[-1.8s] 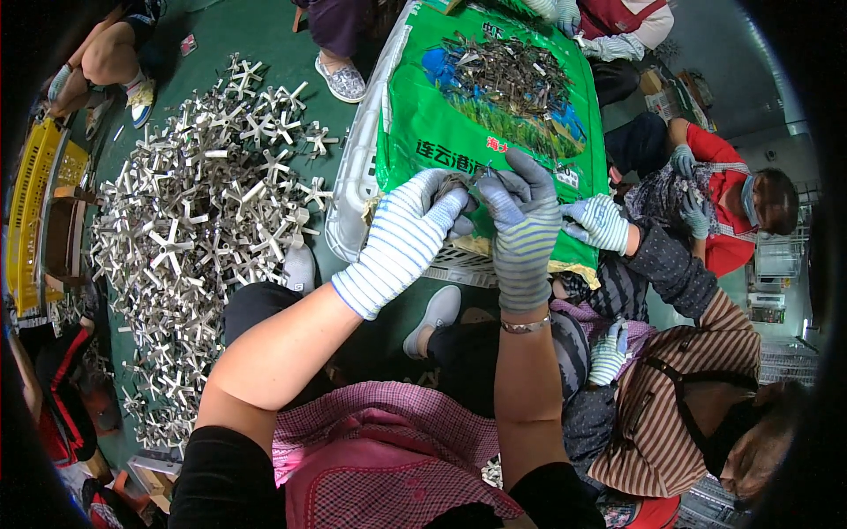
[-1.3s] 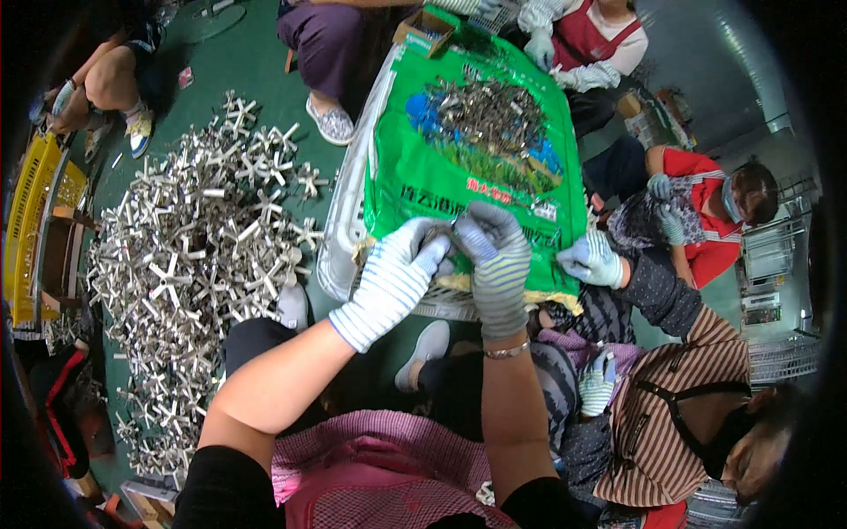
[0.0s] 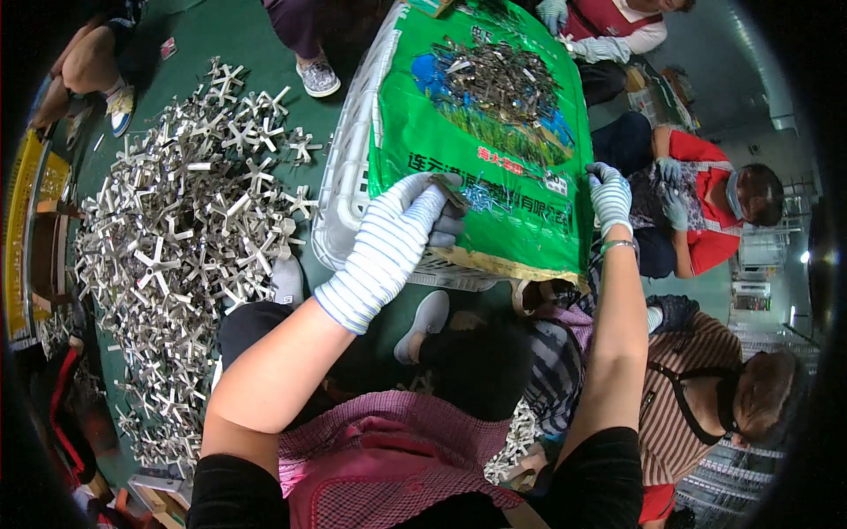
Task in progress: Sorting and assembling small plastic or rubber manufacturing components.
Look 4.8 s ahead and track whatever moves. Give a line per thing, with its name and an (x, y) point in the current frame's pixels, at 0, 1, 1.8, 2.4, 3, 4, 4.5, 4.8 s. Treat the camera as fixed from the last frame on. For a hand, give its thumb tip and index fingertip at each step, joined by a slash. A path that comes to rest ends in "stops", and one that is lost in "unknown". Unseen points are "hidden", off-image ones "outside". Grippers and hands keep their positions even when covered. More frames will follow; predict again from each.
bunch of thin metal strips: (450, 190) (453, 221) (451, 211) (454, 202) (420, 162) (418, 158) (427, 161) (424, 165)
left hand: (446, 185)/(457, 185) (465, 223)/(471, 236) (469, 219)/(468, 226) (465, 214)/(468, 217) (432, 170)/(433, 168) (431, 165)/(433, 162) (436, 172)/(438, 164) (433, 173)/(436, 169)
right hand: (592, 176)/(591, 169) (458, 217)/(456, 197) (484, 204)/(489, 191) (485, 206)/(484, 190) (528, 199)/(531, 190) (494, 225)/(496, 210) (483, 221)/(491, 218) (484, 220)/(491, 218)

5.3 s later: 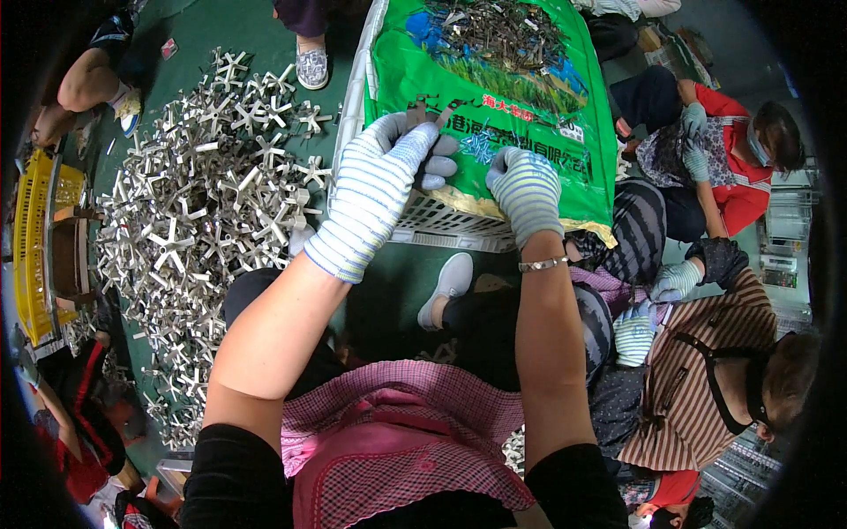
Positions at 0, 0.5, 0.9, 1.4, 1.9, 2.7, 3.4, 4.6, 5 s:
bunch of thin metal strips: (423, 115) (445, 136) (449, 131) (448, 144) (457, 146) (468, 129) (455, 129) (428, 114) (442, 133)
left hand: (434, 123)/(437, 122) (454, 141)/(458, 141) (458, 143)/(461, 141) (459, 153)/(461, 152) (459, 156)/(463, 150) (450, 131)/(461, 132) (451, 141)/(466, 154) (434, 124)/(437, 117) (449, 142)/(453, 137)
right hand: (494, 173)/(501, 168) (488, 140)/(501, 117) (486, 140)/(500, 113) (475, 133)/(480, 118) (480, 134)/(476, 122) (587, 135)/(588, 124) (463, 146)/(465, 126) (492, 162)/(499, 157) (497, 150)/(484, 149)

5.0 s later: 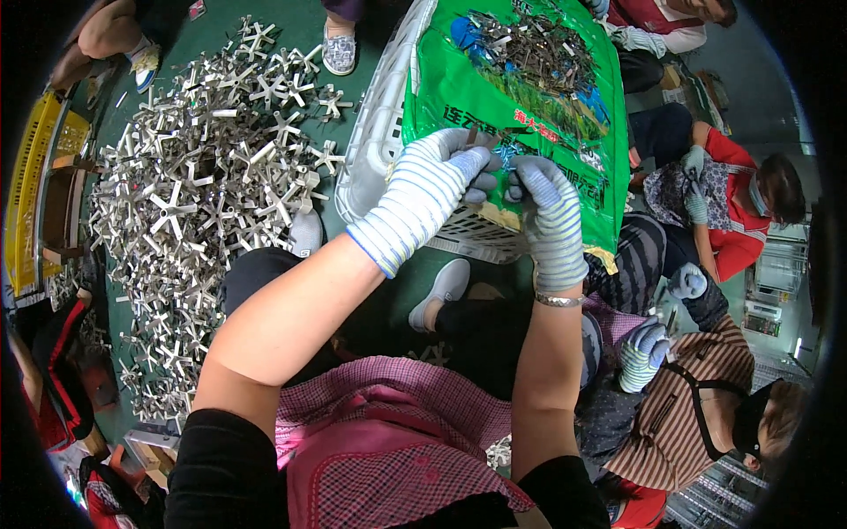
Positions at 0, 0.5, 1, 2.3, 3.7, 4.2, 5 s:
bunch of thin metal strips: (479, 140) (468, 142) (462, 145) (481, 158) (494, 154) (505, 150) (449, 106)
left hand: (485, 150)/(487, 145) (477, 149)/(481, 141) (472, 153)/(476, 148) (490, 165)/(491, 158) (484, 151)/(491, 150) (485, 151)/(498, 147) (454, 107)/(461, 113)
right hand: (526, 165)/(514, 162) (503, 164)/(507, 155) (503, 170)/(499, 165) (506, 163)/(525, 139) (578, 152)/(583, 141) (608, 134)/(609, 127) (541, 175)/(548, 161)

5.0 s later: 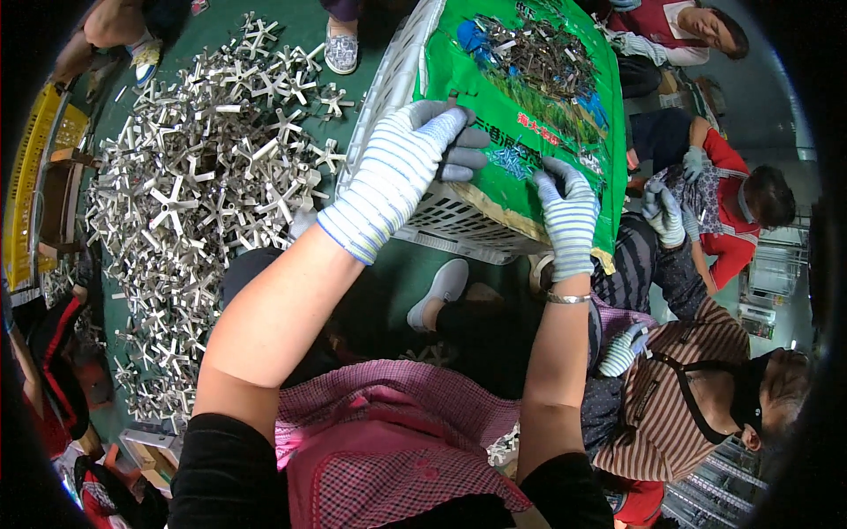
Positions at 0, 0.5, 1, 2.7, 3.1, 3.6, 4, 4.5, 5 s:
bunch of thin metal strips: (457, 108) (462, 99) (480, 147) hidden hidden hidden hidden hidden hidden
left hand: (462, 110)/(467, 116) (461, 101)/(470, 108) (482, 158)/(485, 143) (501, 191)/(503, 179) (496, 173)/(499, 158) (496, 171)/(502, 159) (487, 152)/(493, 143) (479, 123)/(484, 115) (482, 127)/(487, 118)
right hand: (540, 177)/(547, 164) (518, 184)/(525, 167) (525, 175)/(541, 155) (572, 160)/(581, 151) (607, 133)/(609, 124) (609, 124)/(609, 117) (563, 106)/(564, 95) (487, 74)/(508, 32) (487, 63)/(502, 38)

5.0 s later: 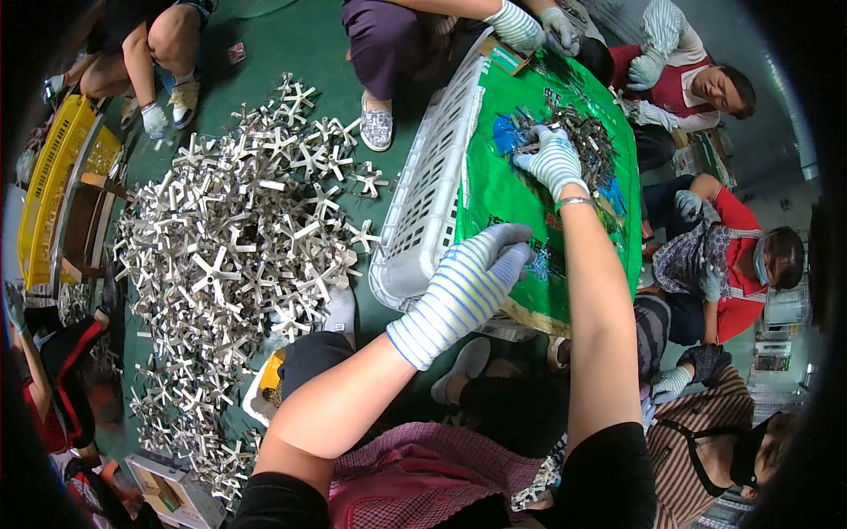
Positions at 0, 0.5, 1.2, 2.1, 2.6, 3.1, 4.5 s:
bunch of thin metal strips: (540, 136) (573, 151) (567, 238) (550, 267) (519, 269) (514, 263) (504, 222)
left hand: (521, 249)/(525, 235) (520, 253)/(526, 237) (537, 224)/(548, 230) (541, 271)/(549, 275) (534, 279)/(534, 267) (513, 245)/(525, 238) (523, 229)/(526, 214)
right hand: (520, 159)/(534, 131) (567, 157)/(569, 152) (579, 232)/(578, 218) (557, 259)/(553, 245) (533, 272)/(527, 248) (528, 275)/(526, 245) (569, 175)/(570, 167)

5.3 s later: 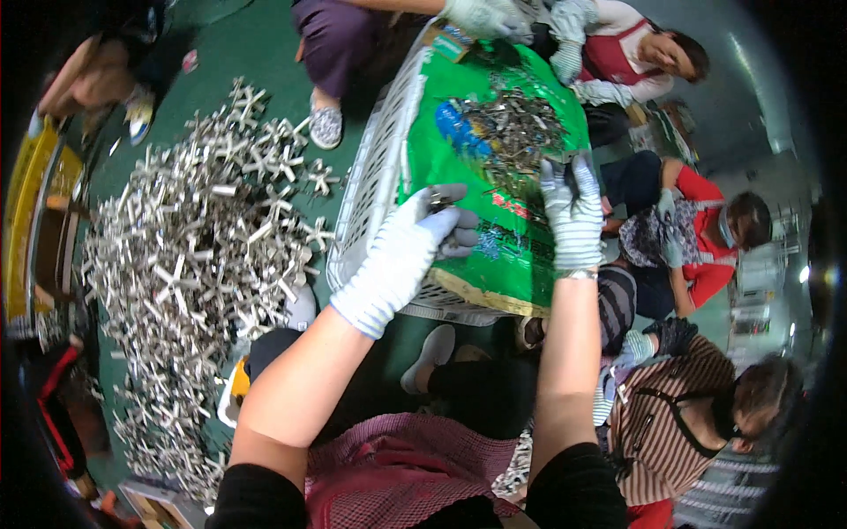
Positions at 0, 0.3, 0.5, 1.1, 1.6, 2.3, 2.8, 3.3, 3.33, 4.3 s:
bunch of thin metal strips: (438, 202) (431, 214) (427, 225) (433, 222) (433, 224) (442, 234) (443, 222) (438, 206) (434, 205) (454, 210)
flat metal strip: (556, 157) (596, 194) (618, 217) (660, 262) (663, 254) (658, 226) (567, 183) hidden hidden hidden
left hand: (462, 211)/(461, 194) (458, 228)/(450, 207) (449, 239)/(441, 216) (443, 233)/(438, 211) (444, 236)/(438, 214) (456, 244)/(449, 224) (453, 235)/(460, 219) (448, 220)/(461, 208) (447, 218)/(460, 205) (459, 220)/(467, 212)
right hand: (583, 165)/(582, 154) (613, 209)/(620, 195) (634, 239)/(633, 234) (661, 277)/(661, 270) (660, 271)/(661, 273) (623, 236)/(643, 223) (549, 207)/(557, 188) (441, 132)/(438, 122) (442, 131)/(438, 122) (504, 192)/(492, 147)

